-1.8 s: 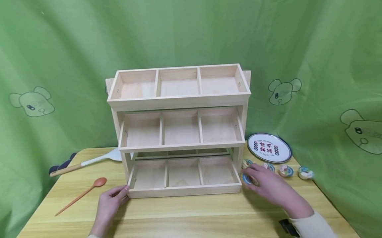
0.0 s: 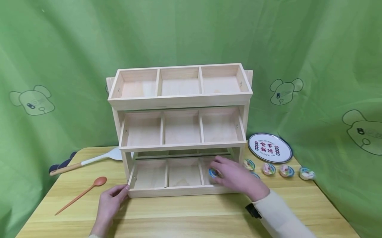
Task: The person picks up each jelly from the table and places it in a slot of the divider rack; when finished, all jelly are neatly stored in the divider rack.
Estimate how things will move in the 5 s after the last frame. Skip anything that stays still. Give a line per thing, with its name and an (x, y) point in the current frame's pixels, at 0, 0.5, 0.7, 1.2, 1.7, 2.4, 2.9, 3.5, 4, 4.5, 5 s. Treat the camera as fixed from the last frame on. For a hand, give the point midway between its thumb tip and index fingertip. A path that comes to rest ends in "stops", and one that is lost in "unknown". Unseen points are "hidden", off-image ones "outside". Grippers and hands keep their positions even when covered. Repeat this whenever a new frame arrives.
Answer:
small jelly cup with colorful lid: (214, 173) (202, 171) (197, 171) (184, 170) (173, 171) (153, 171) (145, 173) (142, 176) stops
right hand: (219, 174) (207, 172) (202, 171) (189, 171) (178, 171) (159, 171) (150, 174) (148, 178) (150, 176) (165, 173) (180, 172)

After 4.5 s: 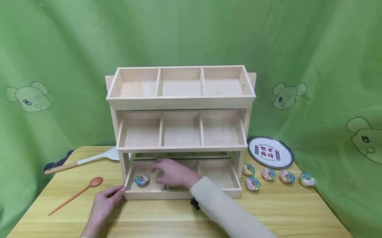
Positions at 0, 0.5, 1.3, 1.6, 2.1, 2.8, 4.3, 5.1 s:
small jelly cup with colorful lid: (252, 184) (252, 184) (252, 184) (252, 184) (252, 184) (252, 184) (256, 183) (235, 181)
right hand: (163, 175) (178, 175) (215, 179) (227, 178) (249, 177) (260, 179) (258, 181) (237, 180)

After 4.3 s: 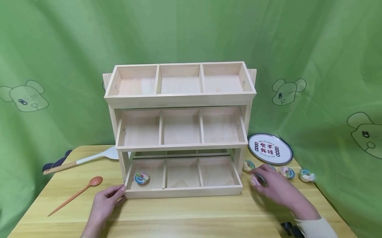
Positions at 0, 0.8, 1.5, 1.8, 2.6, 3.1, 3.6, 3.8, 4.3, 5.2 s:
small jelly cup with colorful lid: (257, 180) (236, 178) (214, 177) (209, 177) (185, 175) (170, 175) (157, 180) (154, 182) stops
right hand: (258, 178) (238, 177) (219, 176) (212, 176) (187, 176) (173, 176) (162, 180) (160, 181) stops

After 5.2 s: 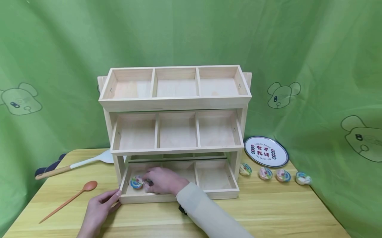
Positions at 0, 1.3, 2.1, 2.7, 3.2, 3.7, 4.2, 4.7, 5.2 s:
right hand: (154, 184) (202, 180) (229, 177) (254, 176) (267, 171) (267, 173) (267, 172) (267, 173) (265, 177)

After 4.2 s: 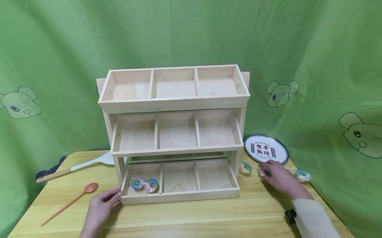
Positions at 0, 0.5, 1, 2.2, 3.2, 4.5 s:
small jelly cup with colorful lid: (264, 172) (265, 173) (265, 177) (255, 182) (232, 181) (203, 180)
right hand: (267, 171) (267, 172) (265, 175) (254, 180) (233, 180) (206, 180)

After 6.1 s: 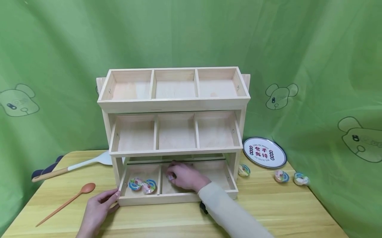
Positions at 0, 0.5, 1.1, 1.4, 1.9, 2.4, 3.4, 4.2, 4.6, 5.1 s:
right hand: (177, 177) (174, 178) (180, 177) (188, 177) (198, 179) (208, 182) (248, 180) (249, 169) stops

